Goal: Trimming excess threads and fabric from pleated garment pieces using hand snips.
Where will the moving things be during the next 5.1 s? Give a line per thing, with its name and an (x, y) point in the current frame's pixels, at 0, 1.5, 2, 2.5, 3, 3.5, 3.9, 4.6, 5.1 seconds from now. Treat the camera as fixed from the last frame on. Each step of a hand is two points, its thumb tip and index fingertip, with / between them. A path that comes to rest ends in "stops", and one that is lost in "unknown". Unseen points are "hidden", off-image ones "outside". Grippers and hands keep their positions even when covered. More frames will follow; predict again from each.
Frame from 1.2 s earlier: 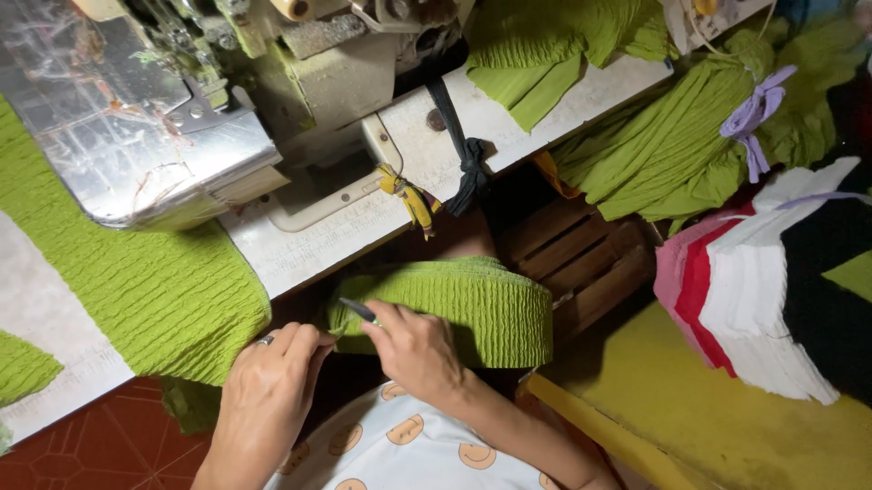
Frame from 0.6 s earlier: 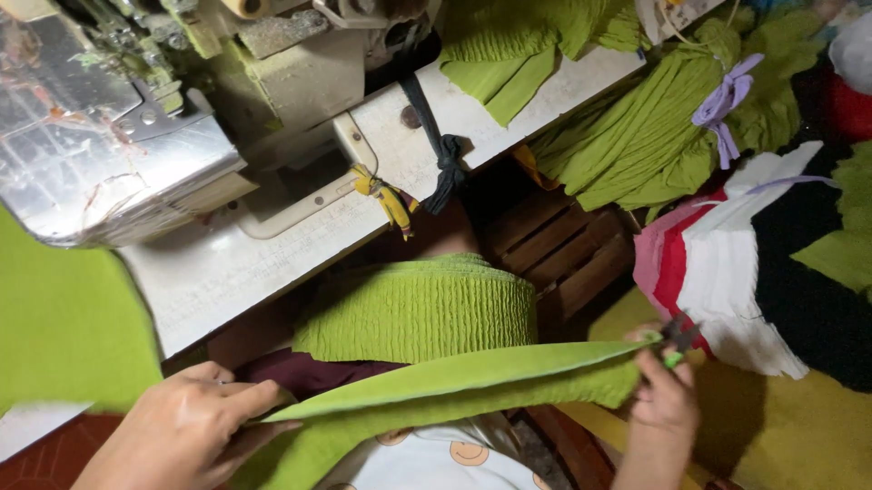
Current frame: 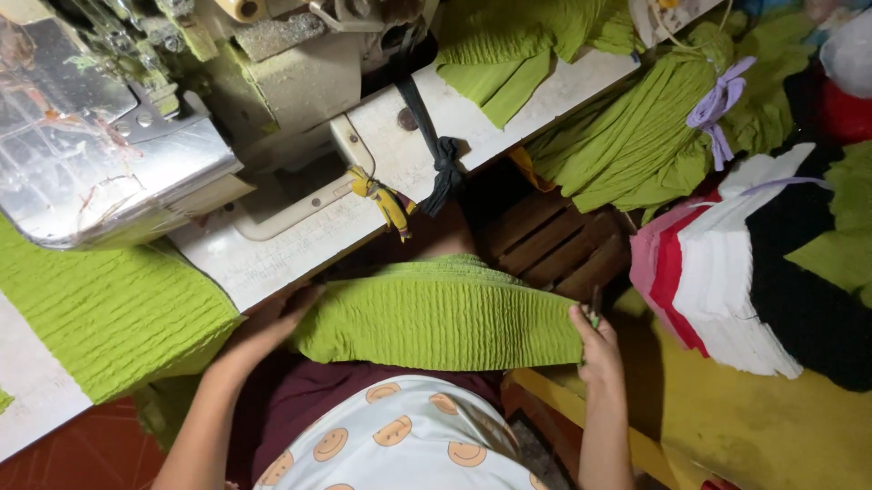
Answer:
green-handled thread snips: (594, 313) (419, 361) (664, 340) (580, 308) (339, 315) (319, 309) (473, 392) (572, 312) (553, 294)
green pleated fabric piece: (443, 324) (428, 297) (428, 297) hidden hidden hidden hidden hidden hidden
green pleated fabric piece: (109, 310) (156, 309) (477, 351) (432, 315) (422, 312) (422, 312) (422, 312) hidden hidden
green pleated fabric piece: hidden hidden (106, 315) (106, 315) (19, 270) (8, 282) (161, 331) (430, 324) (417, 316)
left hand: (325, 296)/(311, 290) (333, 387)/(370, 353) (355, 368)/(335, 368) (271, 353)/(314, 302) (184, 338)/(214, 307) (215, 344)/(202, 338) (362, 427)/(356, 420) (295, 330)/(288, 317) (254, 305)/(297, 301)
right hand: (571, 302)/(575, 311) (384, 395)/(379, 364) (638, 330)/(634, 329) (552, 300)/(584, 285) (338, 330)/(346, 302) (315, 315)/(325, 305) (442, 418)/(448, 416) (546, 311)/(556, 316) (528, 293)/(555, 282)

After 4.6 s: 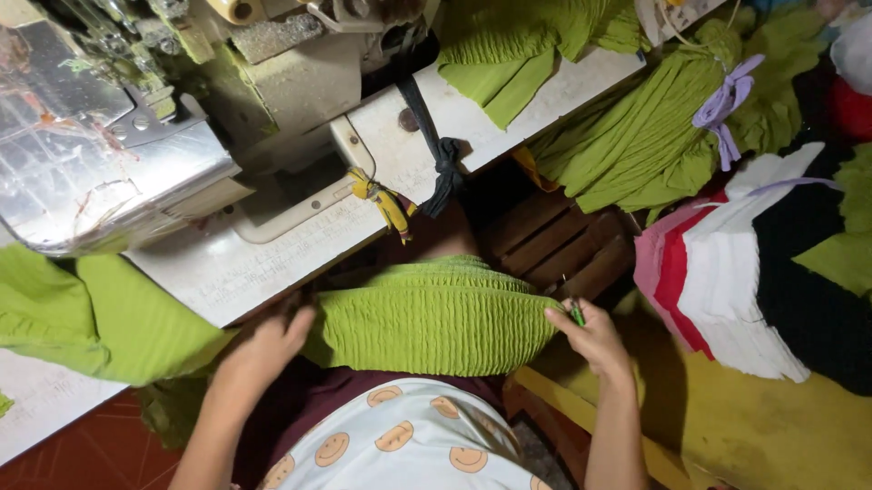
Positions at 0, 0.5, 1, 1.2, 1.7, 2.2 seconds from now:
green-handled thread snips: (576, 314) (557, 296) (367, 334) (368, 327) (330, 317) (344, 333)
green pleated fabric piece: (433, 327) (420, 319) (413, 313) stops
green pleated fabric piece: (109, 320) (109, 320) (165, 328) (186, 331) (234, 339) (271, 372)
left hand: (297, 332)/(291, 318) (256, 307)/(300, 303) (244, 307)/(281, 315) (245, 310)/(275, 322) (272, 321)/(272, 344) (298, 361)/(291, 368)
right hand: (550, 313)/(559, 317) (532, 295)/(559, 283) (353, 348)/(367, 318) (352, 339)/(366, 313) (333, 330)/(328, 304) (323, 355)/(325, 299)

